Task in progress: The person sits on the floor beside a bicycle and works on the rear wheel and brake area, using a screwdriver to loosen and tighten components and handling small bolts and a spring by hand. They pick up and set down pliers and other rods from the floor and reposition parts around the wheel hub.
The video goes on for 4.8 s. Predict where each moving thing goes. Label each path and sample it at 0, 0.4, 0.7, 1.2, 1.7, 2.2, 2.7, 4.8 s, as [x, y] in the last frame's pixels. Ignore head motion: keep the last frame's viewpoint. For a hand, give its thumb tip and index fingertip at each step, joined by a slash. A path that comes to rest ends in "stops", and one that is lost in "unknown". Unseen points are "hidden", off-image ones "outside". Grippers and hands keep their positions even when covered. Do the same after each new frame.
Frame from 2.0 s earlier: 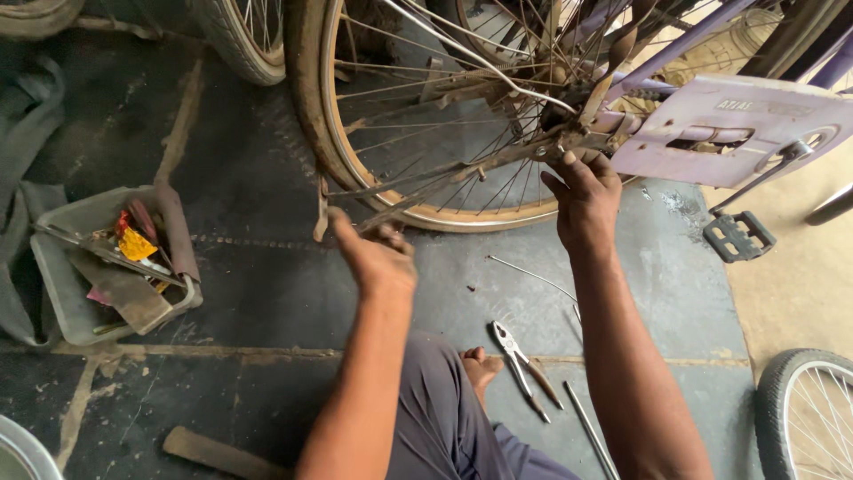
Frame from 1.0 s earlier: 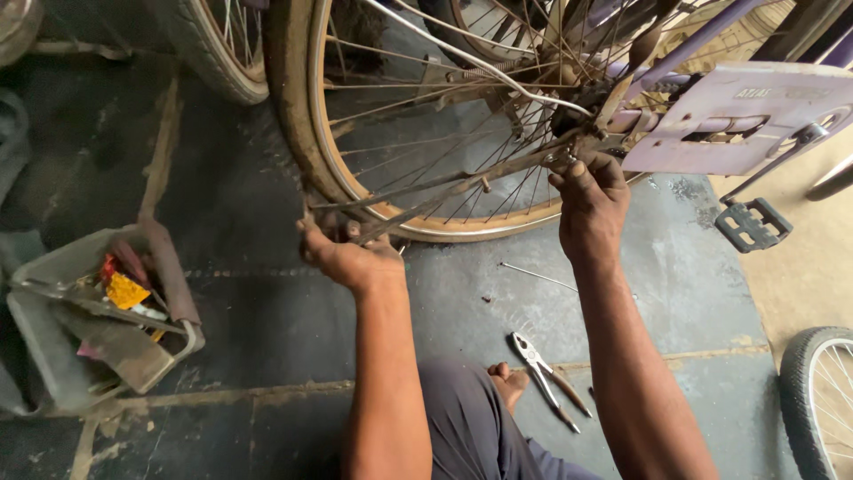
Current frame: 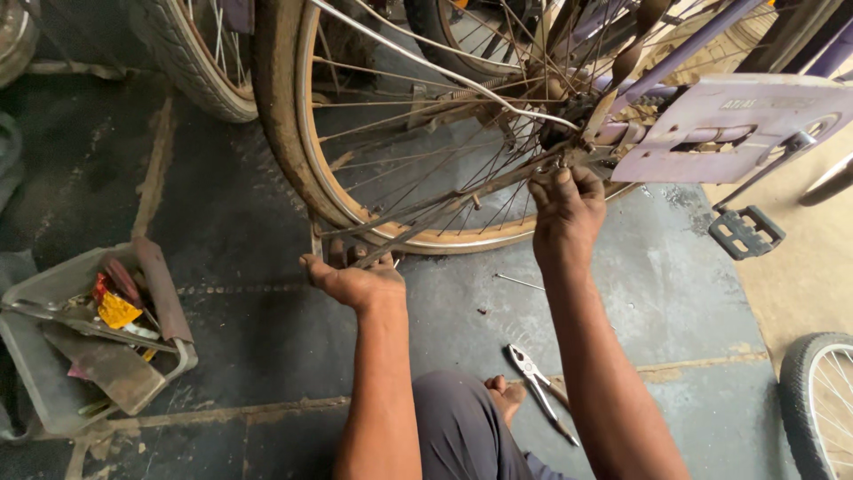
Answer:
rusty bicycle kickstand: [407, 227] [402, 213] [401, 217] [394, 214] [398, 216] [398, 216] [402, 216] [415, 250]
purple bicycle: [586, 131] [586, 131] [586, 131] [586, 131] [586, 131] [586, 131] [586, 131] [611, 157]
left hand: [304, 262]/[328, 223] [271, 243]/[302, 199] [282, 248]/[302, 205] [271, 243]/[298, 195] [274, 245]/[297, 198] [268, 244]/[302, 198] [271, 245]/[304, 198] [494, 100]/[455, 47]
right hand: [567, 171]/[569, 168] [565, 171]/[554, 166] [561, 172]/[552, 167] [555, 169]/[542, 162] [558, 172]/[566, 175] [554, 166]/[564, 167] [558, 172]/[551, 176] [579, 196]/[569, 194]

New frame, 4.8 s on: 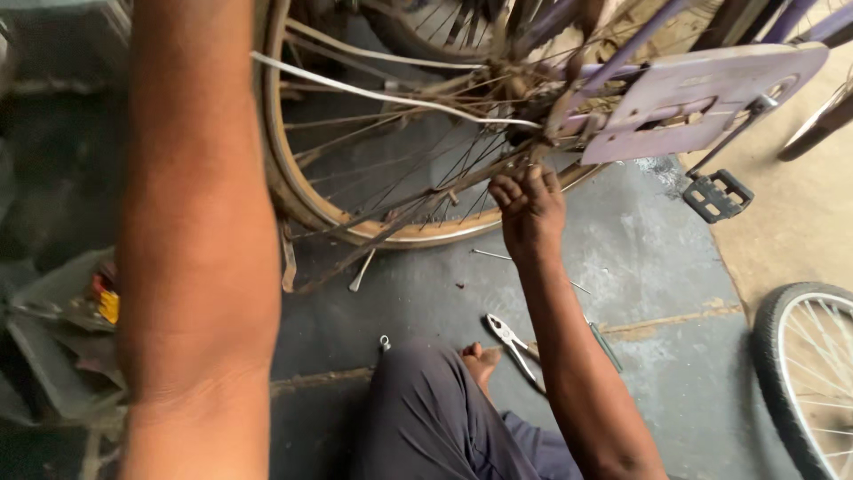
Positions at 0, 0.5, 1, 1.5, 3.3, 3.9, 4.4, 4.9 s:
small silver bolt: hidden hidden hidden hidden [616, 319] [621, 346] [576, 351] [574, 363]
rusty bicycle kickstand: [380, 229] [264, 157] [296, 198] [321, 198] [408, 230] stops
purple bicycle: [553, 127] [693, 113] [520, 117] [633, 126] hidden [647, 154] [536, 253] [536, 253]
left hand: [438, 82]/[398, 34] [591, 201]/[574, 144] [730, 236]/[712, 167] [781, 207]/[760, 135] unknown
right hand: [538, 168]/[531, 167] [586, 205]/[578, 194] [576, 267]/[572, 260] [570, 280]/[568, 276] [621, 323]/[617, 322] [627, 351]/[623, 351] [583, 357]/[579, 355] [578, 368]/[576, 363]

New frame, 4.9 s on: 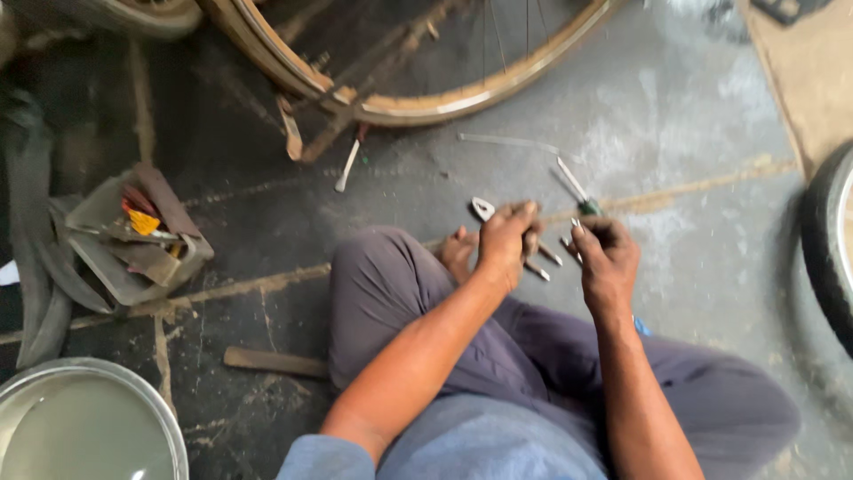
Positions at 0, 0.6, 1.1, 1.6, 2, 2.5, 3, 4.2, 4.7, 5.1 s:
small silver bolt: [576, 224] [560, 224] [560, 224] [567, 233] [566, 225] [559, 218] [550, 214] hidden [547, 231] [545, 229]
left hand: [529, 204]/[534, 206] [550, 221]/[548, 216] [552, 219]/[546, 212] [565, 220]/[564, 219] [563, 215]/[558, 218] [555, 211]/[550, 216] [544, 207]/[545, 212] [557, 215]/[565, 215] [539, 225]/[553, 224] [537, 226]/[549, 214]
right hand: [579, 228]/[579, 225] [564, 229]/[567, 232] [572, 224]/[560, 234] [569, 232]/[570, 235] [567, 226]/[568, 229] [559, 222]/[556, 228] [556, 214]/[549, 222] [570, 221]/[565, 225] [562, 228]/[541, 243] [559, 228]/[545, 233]

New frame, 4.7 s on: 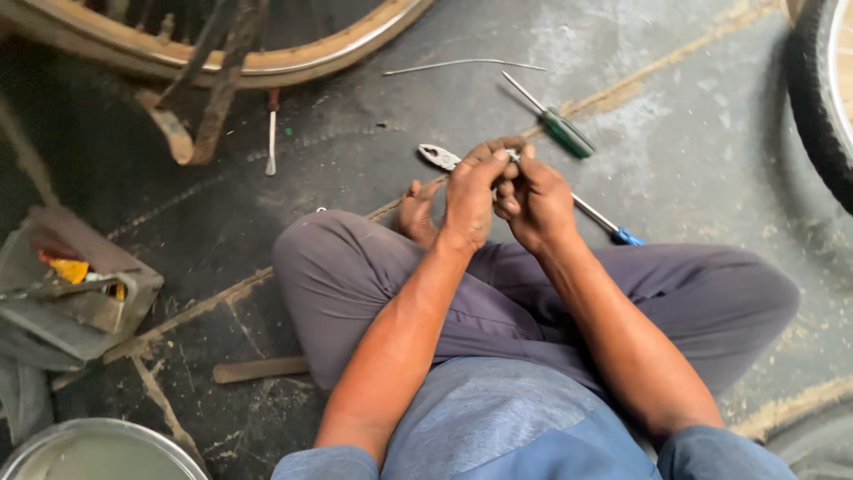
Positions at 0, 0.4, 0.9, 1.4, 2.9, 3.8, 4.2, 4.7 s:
silver coil spring: [321, 209] [321, 209] [321, 209] [321, 209] [291, 125] outside outside outside
left hand: [502, 153]/[518, 148] [500, 154]/[511, 136] [289, 244]/[271, 220] [334, 320]/[323, 296] [291, 145]/[283, 104] outside outside outside
right hand: [529, 148]/[511, 172] [526, 150]/[513, 158] [534, 153]/[551, 136] [525, 181]/[550, 141] [446, 132]/[442, 116] outside outside outside

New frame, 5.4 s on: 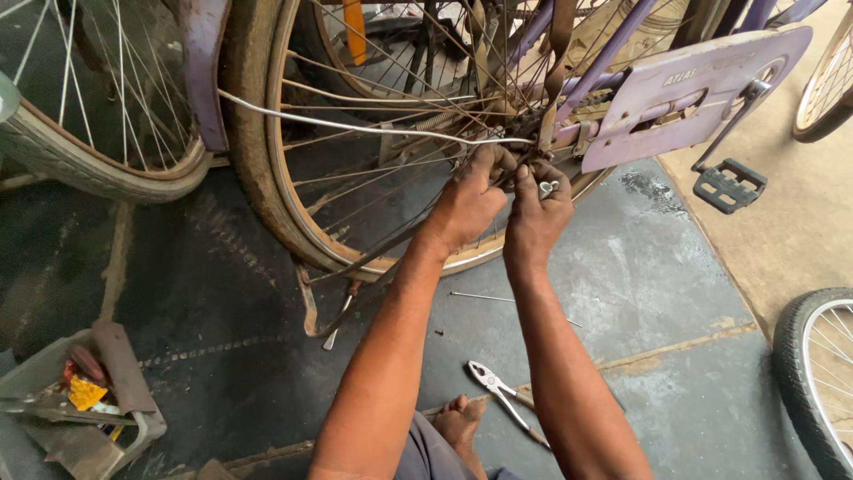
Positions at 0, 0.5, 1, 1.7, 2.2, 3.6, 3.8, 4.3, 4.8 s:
left hand: [499, 187]/[507, 165] [498, 188]/[506, 164] [497, 188]/[506, 165] [495, 191]/[505, 166] [492, 195]/[506, 167] [505, 201]/[512, 172] stops

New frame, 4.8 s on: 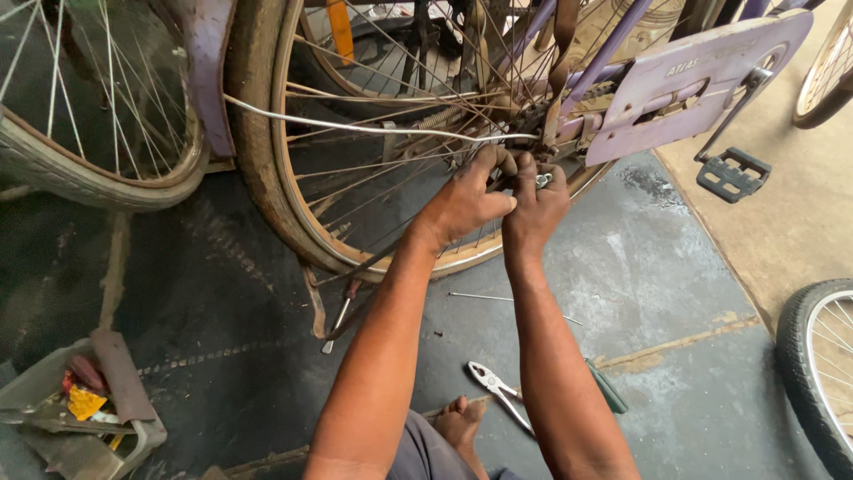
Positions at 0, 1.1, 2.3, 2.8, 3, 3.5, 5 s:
silver coil spring: [542, 181] [553, 173] [513, 208] [509, 215] [508, 212] [503, 222] [517, 184]
left hand: [509, 201]/[510, 169] [509, 199]/[513, 169] [482, 192]/[491, 189] [481, 194]/[488, 188] [485, 205]/[485, 185] [470, 227]/[469, 194] [508, 203]/[508, 161]
right hand: [528, 157]/[532, 168] [536, 153]/[543, 156] [537, 190]/[530, 198] [530, 190]/[529, 205] [524, 187]/[526, 203] [527, 203]/[519, 214] [563, 278]/[559, 275]

